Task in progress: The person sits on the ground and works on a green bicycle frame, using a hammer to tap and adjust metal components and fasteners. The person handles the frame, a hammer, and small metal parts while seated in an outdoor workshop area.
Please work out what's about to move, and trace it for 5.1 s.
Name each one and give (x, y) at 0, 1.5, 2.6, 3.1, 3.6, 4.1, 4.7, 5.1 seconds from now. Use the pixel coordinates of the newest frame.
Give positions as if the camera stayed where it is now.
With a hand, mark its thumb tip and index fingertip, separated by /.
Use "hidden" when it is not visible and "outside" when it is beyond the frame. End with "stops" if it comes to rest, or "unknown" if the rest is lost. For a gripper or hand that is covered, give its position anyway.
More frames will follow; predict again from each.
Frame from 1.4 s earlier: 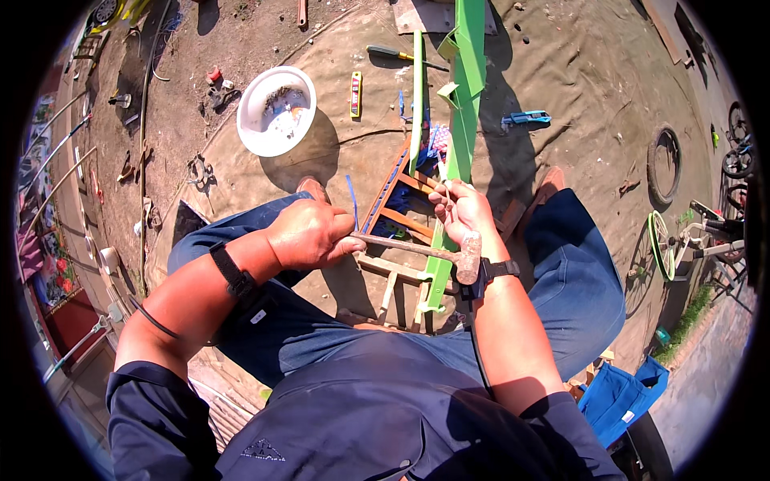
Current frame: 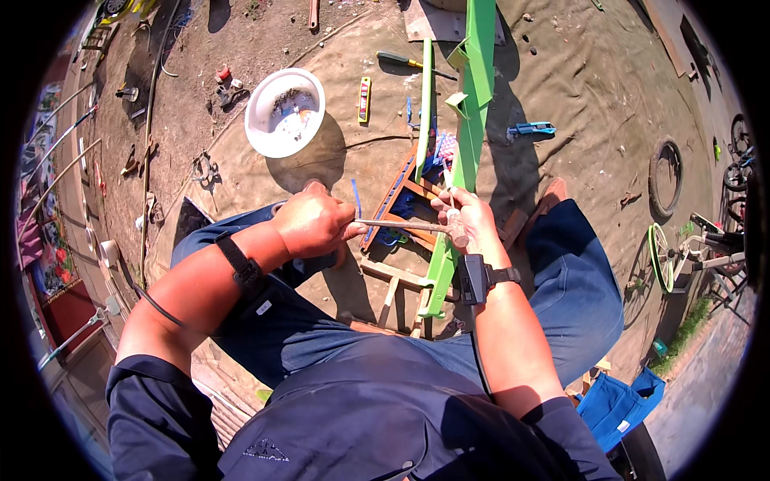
hammer: (409, 225) (410, 234) (344, 151) (353, 143) (350, 151) (339, 152) stops
green bicycle frame: (470, 135) (470, 135) (470, 135) (474, 141) (482, 142) stops
wooden folding stool with woven straps: (411, 197) (411, 197) (411, 197) (411, 197) (411, 197) (411, 197) (420, 205) (421, 212)
thin metal punch rod: (452, 201) (453, 201) (468, 191) hidden hidden hidden hidden hidden
left hand: (358, 236)/(338, 226) (358, 233)/(337, 222) (329, 180)/(319, 183) (328, 164)/(330, 158) (312, 172)/(316, 166) (398, 199)/(391, 189) (400, 213)/(392, 206) (397, 232)/(398, 228)
right hand: (455, 188)/(446, 191) (455, 189)/(448, 191) (478, 197)/(470, 199) (461, 212)/(474, 208) (442, 216)/(453, 218) (452, 232)/(459, 223) (446, 234)/(453, 229) (451, 228)/(459, 229)

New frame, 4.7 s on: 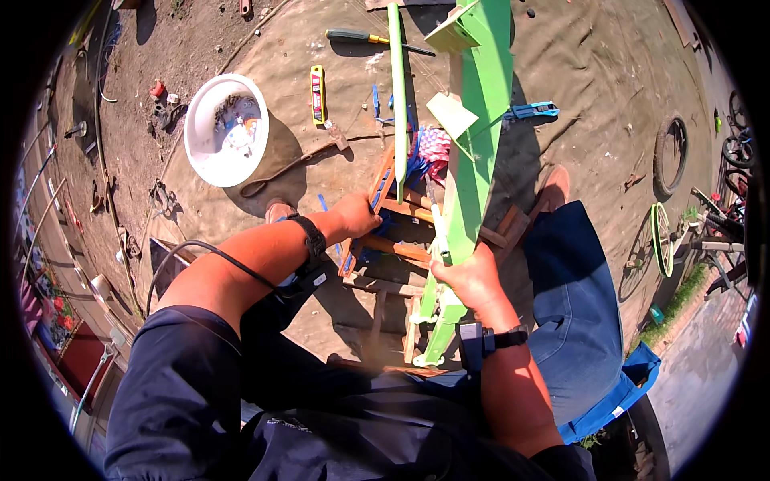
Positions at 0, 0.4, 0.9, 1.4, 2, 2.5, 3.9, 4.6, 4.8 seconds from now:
green bicycle frame: (476, 152) (482, 148) (482, 137) (489, 116) (500, 112) (581, 83) (598, 41) (553, 50) (536, 56)
wooden folding stool with woven straps: (402, 216) (403, 231) (391, 228) (388, 215) (387, 198) (398, 186) (453, 77) (457, 80) (454, 89)
left hand: (379, 222)/(369, 213) (378, 251)/(379, 243) (355, 244)/(360, 234) (338, 230)/(350, 203) (324, 211)/(341, 191) (319, 200)/(334, 179) (385, 134)/(385, 111) (392, 141)/(383, 125) (387, 141)/(379, 124)
right hand: (434, 265)/(441, 253) (439, 258)/(448, 254) (444, 247)/(452, 245) (452, 232)/(457, 228) (456, 230)/(455, 219) (540, 206)/(529, 210) (581, 137)/(561, 153) (515, 172)/(502, 171) (498, 176)/(492, 174)

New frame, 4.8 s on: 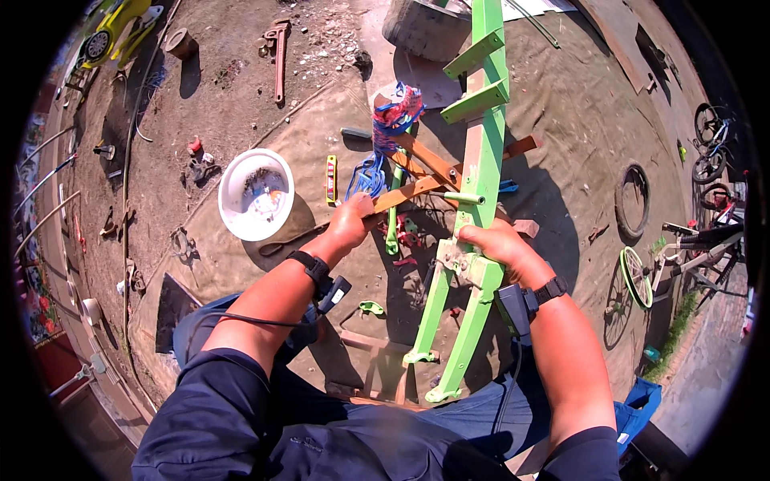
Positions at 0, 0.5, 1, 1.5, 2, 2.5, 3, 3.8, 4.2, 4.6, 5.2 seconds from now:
hammer: (306, 233) (306, 233) (306, 233) (306, 233) (306, 233) (320, 224) (321, 224) (327, 221) (327, 218) (335, 247) (384, 276)
green bicycle frame: (484, 144) (467, 174) (475, 170) (471, 176) (474, 178) (474, 180) (473, 179) (465, 176) (462, 170) (466, 177) (475, 208)
left hand: (383, 215)/(377, 203) (379, 220)/(375, 205) (377, 221)/(370, 213) (371, 226)/(368, 207) (318, 240)/(322, 223) (309, 244)/(316, 232) (306, 251)/(313, 245) (313, 234)/(311, 234) (311, 240)/(313, 239) (319, 264)/(320, 263) (347, 275)/(350, 271)
right hand: (461, 231)/(459, 233) (447, 271)/(458, 273) (453, 267)/(462, 263) (450, 268)/(461, 270) (452, 268)/(460, 267) (459, 272)/(463, 265) (457, 272)/(463, 262) (464, 264)/(472, 248) (464, 265)/(470, 251) (465, 265)/(471, 253) (504, 262)/(499, 252)

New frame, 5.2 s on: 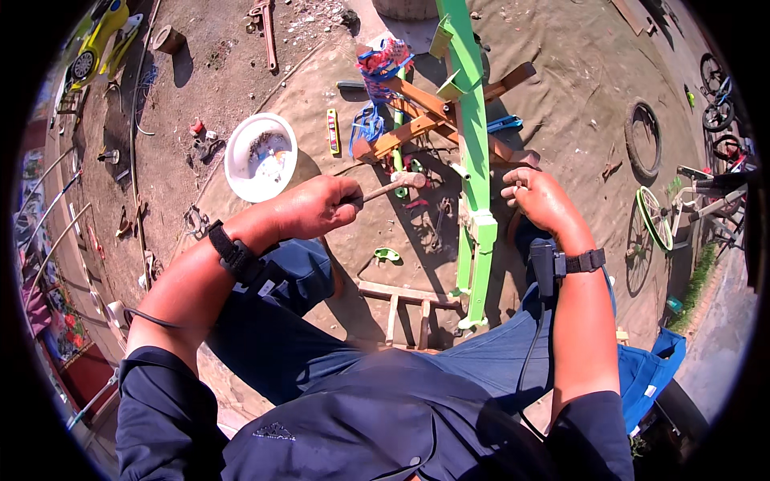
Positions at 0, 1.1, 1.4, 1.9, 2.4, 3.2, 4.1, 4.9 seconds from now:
hammer: (379, 191) (253, 434) (262, 405) (331, 304) (393, 284) (411, 263) (415, 258) (422, 268)
left hand: (352, 211)/(355, 208) (355, 217)/(351, 230) (362, 222)/(355, 237) (383, 240)/(369, 249) (403, 262)/(387, 266) (421, 260)/(403, 264) (420, 257)/(404, 257) (416, 254)/(397, 257)
right hand: (514, 190)/(508, 182) (486, 184)/(485, 174) (474, 186)/(473, 173) (470, 182)/(470, 168) (474, 181)/(475, 172) (473, 182)/(476, 175) (472, 182)/(476, 170) (468, 186)/(471, 170)

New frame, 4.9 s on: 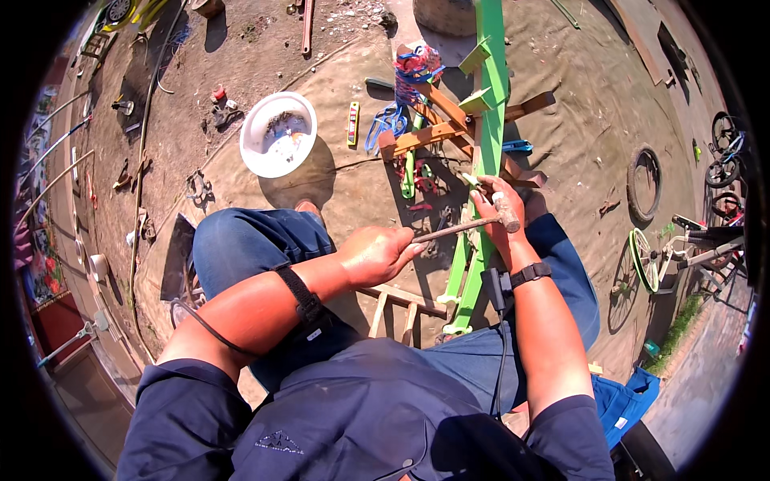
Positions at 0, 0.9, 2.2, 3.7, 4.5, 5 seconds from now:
hammer: (457, 228) (455, 223) (447, 209) (390, 214) (391, 214) (375, 214)
thin metal punch rod: (482, 191) (483, 189) (480, 188) (479, 188) (482, 189) (469, 213)
left hand: (419, 247)/(399, 248) (418, 244)/(397, 245) (415, 232)/(397, 237) (387, 240)/(373, 238) (392, 244)/(374, 238) (377, 244)/(368, 236)
right hand: (476, 193)/(481, 180) (476, 195)/(481, 180) (479, 194)/(481, 180) (480, 192)/(485, 188) (484, 196)/(494, 192) (484, 229)/(496, 221)

